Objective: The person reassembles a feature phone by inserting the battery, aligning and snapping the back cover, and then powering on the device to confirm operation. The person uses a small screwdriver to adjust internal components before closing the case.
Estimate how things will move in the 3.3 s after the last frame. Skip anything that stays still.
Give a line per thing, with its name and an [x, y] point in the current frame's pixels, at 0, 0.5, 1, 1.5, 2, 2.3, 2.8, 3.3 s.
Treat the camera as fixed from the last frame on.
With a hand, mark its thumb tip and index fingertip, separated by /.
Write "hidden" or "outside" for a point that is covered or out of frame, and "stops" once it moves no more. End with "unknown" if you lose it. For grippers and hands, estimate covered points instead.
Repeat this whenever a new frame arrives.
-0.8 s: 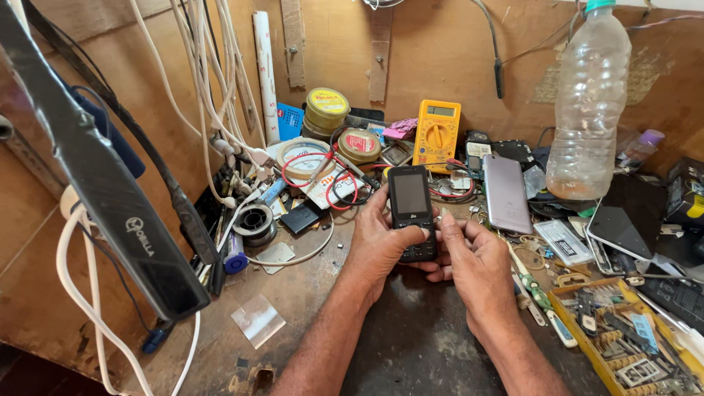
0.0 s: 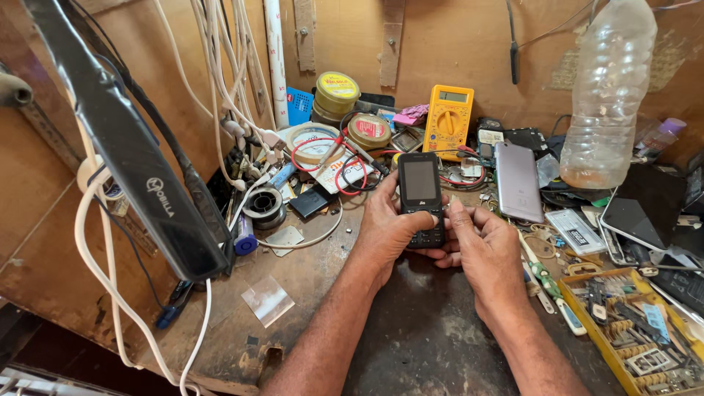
black feature phone: [421, 200] [421, 201] [421, 203] [422, 203] [421, 203] [422, 204] [421, 204] [405, 209]
left hand: [431, 221]/[426, 177] [431, 220]/[428, 178] [431, 222]/[427, 181] [432, 222]/[428, 181] [431, 222]/[427, 179] [432, 222]/[428, 180] [432, 222]/[429, 179] [410, 220]/[403, 200]

